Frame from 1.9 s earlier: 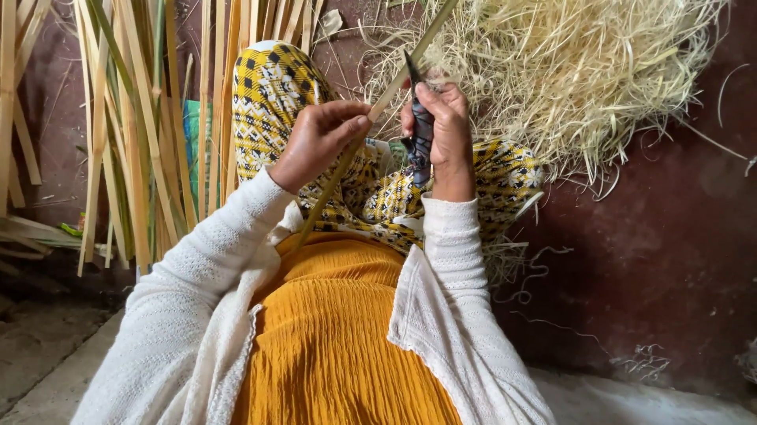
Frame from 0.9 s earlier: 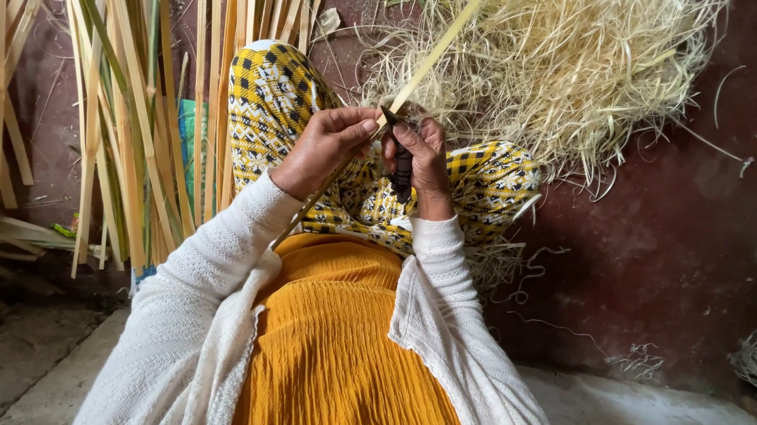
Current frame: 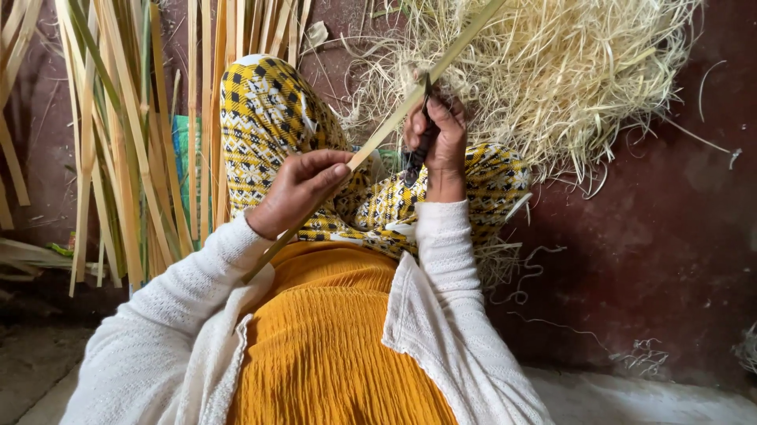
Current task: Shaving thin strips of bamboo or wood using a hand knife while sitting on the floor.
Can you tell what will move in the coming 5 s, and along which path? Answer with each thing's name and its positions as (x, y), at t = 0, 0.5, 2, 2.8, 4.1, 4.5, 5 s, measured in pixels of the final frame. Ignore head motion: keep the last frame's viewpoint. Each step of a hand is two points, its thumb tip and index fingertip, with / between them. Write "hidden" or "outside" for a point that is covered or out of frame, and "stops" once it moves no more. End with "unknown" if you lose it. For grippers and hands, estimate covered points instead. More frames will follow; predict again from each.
knife with dark wrapped handle: (423, 130) (452, 93) (466, 82) (450, 82) (361, 171) (362, 172) (390, 163)
greenish bamboo strip: (381, 133) (365, 139) hidden hidden hidden hidden hidden
tan bamboo strip: hidden hidden hidden hidden (364, 123) (373, 123) (363, 139)
left hand: (346, 172)/(355, 162) (314, 193)/(326, 180) (155, 152)/(154, 150) (188, 111)/(180, 90) (354, 158)/(357, 127) (356, 156)/(356, 143) (337, 163)/(338, 155)
right hand: (432, 95)/(422, 115) (465, 60)/(455, 44) (481, 36)/(483, 55) (461, 44)/(455, 35) (360, 142)/(350, 158) (359, 146)/(348, 159) (399, 135)/(385, 160)

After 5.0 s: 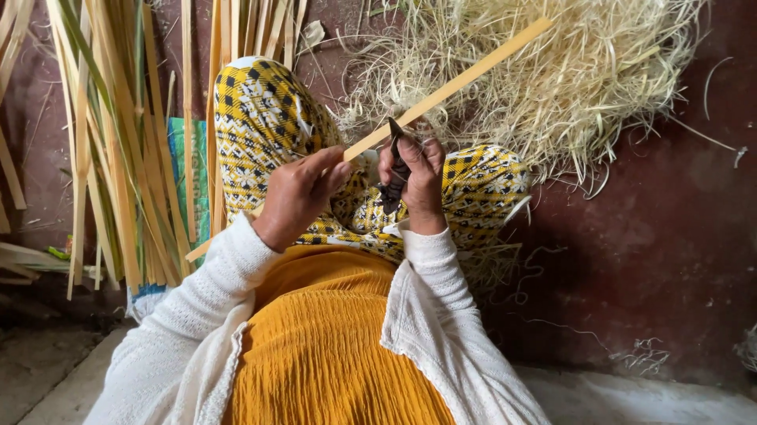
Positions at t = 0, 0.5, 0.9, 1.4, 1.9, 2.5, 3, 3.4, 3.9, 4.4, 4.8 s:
knife with dark wrapped handle: (396, 164) (416, 153) (444, 136) (393, 166) (377, 182) (379, 180) (387, 173) (404, 158) (454, 131) (400, 173) (373, 177)
tan bamboo strip: (370, 141) (332, 168) (310, 184) (349, 124) (395, 121) (402, 121) (399, 126) (356, 158) (324, 177) (359, 123) (369, 126)
left hand: (344, 165)/(345, 156) (314, 189)/(316, 177) (301, 199)/(300, 185) (330, 153)/(337, 132) (361, 171)/(375, 133) (367, 167)/(375, 139) (367, 172)/(369, 150) (337, 188)/(341, 168) (307, 202)/(312, 183) (337, 149)/(344, 148) (349, 145)/(357, 131)
right hand: (406, 137)/(392, 161) (429, 125)/(415, 148) (470, 94)/(455, 101) (399, 133)/(387, 156) (376, 155)/(369, 152) (382, 152)/(370, 172) (389, 144)/(374, 159) (414, 136)/(402, 124) (475, 93)/(473, 61) (395, 136)/(378, 130) (360, 154)/(361, 124)

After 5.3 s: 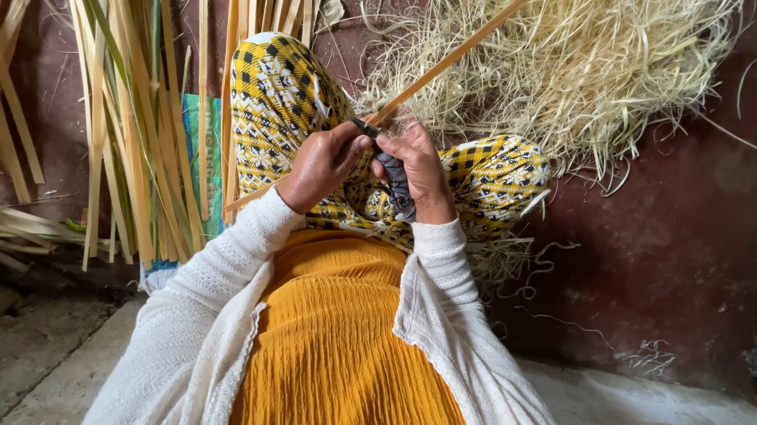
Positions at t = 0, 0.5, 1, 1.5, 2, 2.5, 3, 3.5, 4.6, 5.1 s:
knife with dark wrapped handle: (389, 165) (396, 167) (416, 147) (526, 99) (400, 166) (390, 170) (409, 153) (515, 118) (422, 145) (471, 141)
tan bamboo strip: (381, 114) (380, 115) (368, 131) (311, 146) (362, 119) (369, 131) (356, 145) (308, 170) (342, 155) (323, 153)
left hand: (366, 135)/(369, 132) (372, 134)/(346, 156) (360, 147)/(336, 177) (302, 170)/(302, 188) (349, 136)/(345, 143) (355, 143)/(356, 147) (345, 161)/(344, 164) (305, 185)/(306, 189) (326, 172)/(333, 170) (314, 169)/(320, 168)
right hand: (383, 135)/(393, 130) (384, 130)/(384, 125) (407, 112)/(408, 100) (544, 65)/(550, 35) (392, 135)/(373, 134) (377, 135)/(385, 162) (404, 123)/(405, 143) (524, 84)/(531, 54) (413, 109)/(411, 114) (476, 99)/(474, 76)

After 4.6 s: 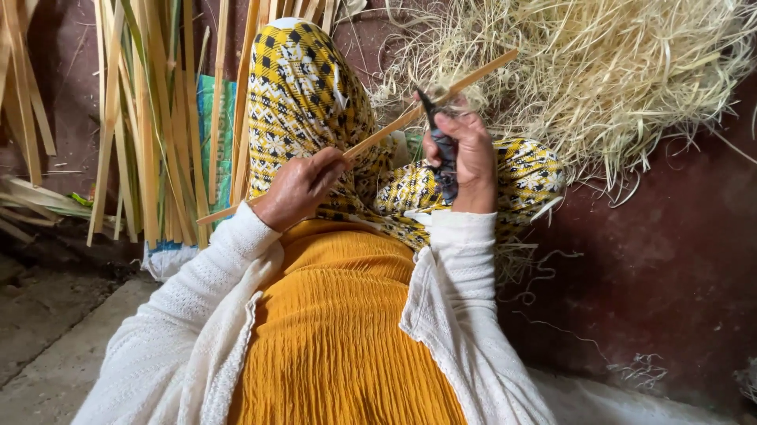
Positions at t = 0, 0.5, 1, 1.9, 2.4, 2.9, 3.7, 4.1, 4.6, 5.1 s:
knife with dark wrapped handle: (442, 143) (491, 142) (395, 169) (490, 133) (422, 129) (401, 154) (403, 143) (404, 144) (476, 111) (462, 129)
tan bamboo strip: (360, 148) (339, 145) (370, 136) (379, 101) (379, 85) (379, 104) (383, 91) (382, 95) (361, 140) (356, 112)
left hand: (340, 164)/(348, 162) (329, 160)/(335, 160) (355, 153)/(363, 146) (357, 137)/(361, 108) (363, 109)/(373, 94) (376, 117)/(380, 94) (388, 112)/(376, 118) (379, 113)/(364, 133) (354, 150)/(342, 169) (348, 126)/(352, 129)
right hand: (437, 106)/(434, 111) (500, 100)/(500, 77) (384, 134)/(389, 157) (510, 87)/(488, 73) (420, 94)/(427, 61) (393, 125)/(398, 89) (398, 112)/(396, 97) (399, 114)/(400, 98) (478, 67)/(475, 51) (465, 83)/(458, 62)

